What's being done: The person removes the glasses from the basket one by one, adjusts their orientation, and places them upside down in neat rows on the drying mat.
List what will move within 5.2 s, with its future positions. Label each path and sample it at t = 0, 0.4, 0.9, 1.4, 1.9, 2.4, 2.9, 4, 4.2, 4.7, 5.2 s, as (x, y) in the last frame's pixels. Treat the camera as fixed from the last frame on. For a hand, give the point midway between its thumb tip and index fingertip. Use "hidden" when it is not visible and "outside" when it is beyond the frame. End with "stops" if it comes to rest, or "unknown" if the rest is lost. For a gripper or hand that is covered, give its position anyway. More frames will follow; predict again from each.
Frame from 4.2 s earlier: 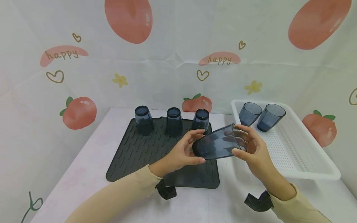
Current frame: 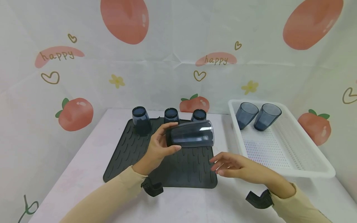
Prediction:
smoky blue glass tumbler: (190, 134) (187, 138) (179, 141) (170, 141) (157, 134) (145, 132) (134, 133) (131, 140) (132, 143) (132, 147) (132, 148)
left hand: (178, 136) (173, 137) (167, 136) (161, 133) (147, 127) (134, 125) (126, 125) (126, 131) (127, 133) (127, 138) (127, 140)

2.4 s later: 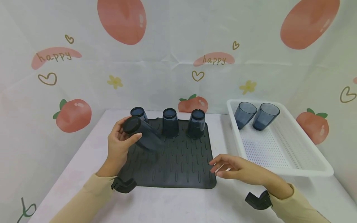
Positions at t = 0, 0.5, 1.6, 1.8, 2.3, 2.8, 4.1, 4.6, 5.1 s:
smoky blue glass tumbler: (143, 133) (133, 134) (130, 141) (130, 144) (130, 148) stops
left hand: (133, 126) (124, 126) (125, 132) (125, 134) (125, 139) stops

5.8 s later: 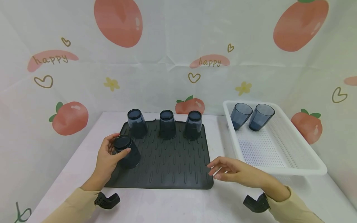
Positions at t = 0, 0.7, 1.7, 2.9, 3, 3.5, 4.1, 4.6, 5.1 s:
left hand: (121, 142) (119, 139) (132, 134) (178, 171) (180, 174) (185, 181) stops

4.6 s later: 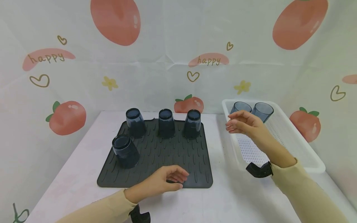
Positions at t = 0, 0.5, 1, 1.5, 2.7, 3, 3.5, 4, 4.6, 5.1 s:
right hand: (231, 121) (259, 92) (271, 95) (269, 104) (267, 110) (266, 111) (264, 111) (264, 111) (269, 111) (267, 107)

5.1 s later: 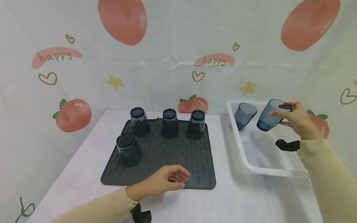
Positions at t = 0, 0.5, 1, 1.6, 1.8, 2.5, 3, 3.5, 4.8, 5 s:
smoky blue glass tumbler: (272, 115) (271, 113) (268, 111) (257, 108) (250, 111) (228, 124) (212, 136) (206, 141) (202, 140) (201, 140)
left hand: (186, 182) (185, 182) (186, 182) (186, 182) (186, 181) (184, 162) (189, 144) (194, 142) (187, 139) (187, 138)
right hand: (274, 109) (277, 103) (275, 103) (268, 101) (261, 104) (237, 119) (224, 131) (218, 137) (214, 139) (214, 140)

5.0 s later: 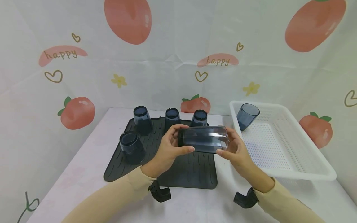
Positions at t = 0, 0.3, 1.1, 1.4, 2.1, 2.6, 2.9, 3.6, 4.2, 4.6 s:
smoky blue glass tumbler: (204, 139) (202, 141) (192, 138) (189, 139) (178, 142) (171, 143) (170, 145) (168, 146) stops
left hand: (189, 138) (188, 136) (180, 133) (175, 133) (171, 137) (168, 137) (168, 137) stops
right hand: (216, 140) (214, 143) (215, 160) (214, 166) (214, 168) (213, 170) stops

